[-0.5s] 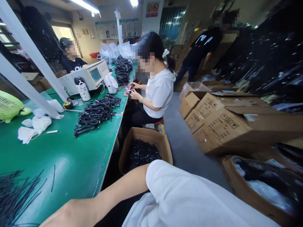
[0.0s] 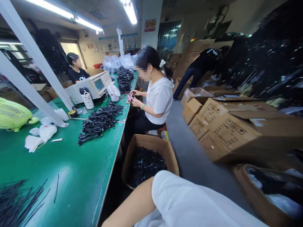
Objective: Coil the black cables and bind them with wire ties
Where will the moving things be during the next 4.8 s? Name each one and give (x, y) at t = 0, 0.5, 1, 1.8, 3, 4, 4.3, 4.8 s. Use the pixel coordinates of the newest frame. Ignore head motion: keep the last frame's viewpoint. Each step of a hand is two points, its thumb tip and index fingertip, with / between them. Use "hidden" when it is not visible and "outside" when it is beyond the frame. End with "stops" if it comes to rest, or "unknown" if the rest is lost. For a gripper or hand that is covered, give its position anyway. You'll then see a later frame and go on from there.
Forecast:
black cable with plugs: hidden outside outside (61, 185) hidden hidden hidden hidden

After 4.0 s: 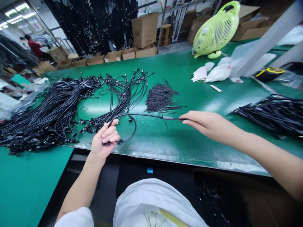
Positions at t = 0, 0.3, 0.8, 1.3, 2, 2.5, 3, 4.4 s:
black cable with plugs: (133, 117) (133, 120) (148, 128) (157, 138) (157, 148) (160, 149) (163, 152) (150, 131)
left hand: (110, 123)/(117, 122) (122, 123)/(129, 124) (145, 130)/(149, 133) (149, 135)/(154, 144) (158, 165)/(162, 156) (162, 157)/(162, 147) (162, 146)/(168, 159) (155, 132)/(155, 135)
right hand: (183, 121)/(178, 120) (176, 151)/(168, 151) (157, 127)/(155, 130) (164, 127)/(156, 129) (156, 135)/(159, 139) (156, 132)/(157, 131) (158, 127)/(158, 129) (155, 149)/(152, 153)

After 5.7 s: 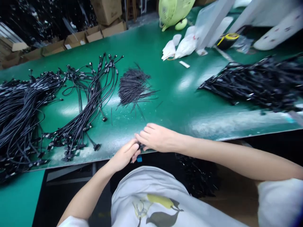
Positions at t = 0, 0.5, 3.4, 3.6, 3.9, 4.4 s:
black cable with plugs: (141, 146) (142, 144) hidden (145, 124) (137, 141) (135, 142)
right hand: (141, 148)/(139, 140) (147, 143)/(150, 146) unknown

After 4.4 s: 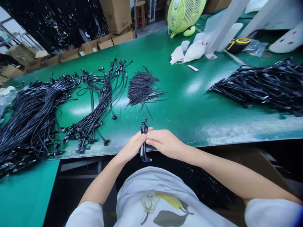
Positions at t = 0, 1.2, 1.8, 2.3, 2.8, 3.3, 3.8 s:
black cable with plugs: (143, 139) (147, 136) (149, 138) (142, 126) (135, 129) stops
left hand: (145, 133)/(153, 132) (152, 137)/(150, 142) (149, 147)/(156, 141) (129, 125)/(139, 123) (128, 120)/(134, 121) (129, 123)/(135, 125) (131, 124)/(137, 125)
right hand: (146, 140)/(150, 146) (151, 132)/(145, 116) (156, 128)/(147, 118) (157, 126)/(151, 125) (143, 140)/(141, 135) (140, 141)/(139, 140) (142, 141)/(144, 138)

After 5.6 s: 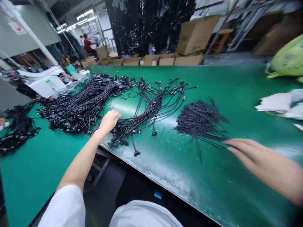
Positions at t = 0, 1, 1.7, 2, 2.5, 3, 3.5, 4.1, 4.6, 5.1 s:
black cable with plugs: hidden (131, 101) (158, 136) (199, 154) (186, 164) (174, 138) (178, 143) (190, 159) (191, 181) (196, 196)
left hand: (121, 116)/(121, 118) (115, 120)/(117, 117) (133, 145)/(137, 136) (170, 155)/(175, 166) (181, 154)/(184, 155) (153, 134)/(158, 126) (167, 141)/(171, 141) (184, 157)/(185, 174) (190, 179)/(180, 190) (206, 219)/(210, 216)
right hand: (227, 151)/(220, 149) (156, 64)/(153, 69) (194, 160)/(187, 157) (230, 156)/(228, 154) (205, 201)/(200, 201) (274, 181)/(255, 171) (206, 188)/(208, 191) (214, 157)/(203, 165) (193, 175)/(183, 163) (196, 175)/(175, 177)

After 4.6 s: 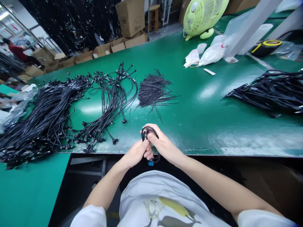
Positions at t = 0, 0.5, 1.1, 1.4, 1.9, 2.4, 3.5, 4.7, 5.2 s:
black cable with plugs: (150, 139) (154, 147) (156, 140) (156, 142) (160, 138) (164, 145) (140, 128) (156, 135) (160, 132)
left hand: (148, 138)/(148, 150) (161, 157)/(167, 154) (157, 142)/(160, 152) (158, 138)/(160, 148) (169, 151)/(165, 152) (167, 149)/(170, 156) (144, 126)/(148, 130) (157, 137)/(154, 144) (155, 134)/(156, 140)
right hand: (146, 134)/(143, 129) (149, 133)/(142, 143) (151, 126)/(149, 141) (153, 125)/(156, 139) (152, 126)/(153, 125) (157, 122)/(156, 125) (149, 135)/(149, 140) (162, 136)/(160, 135) (163, 121)/(166, 121)

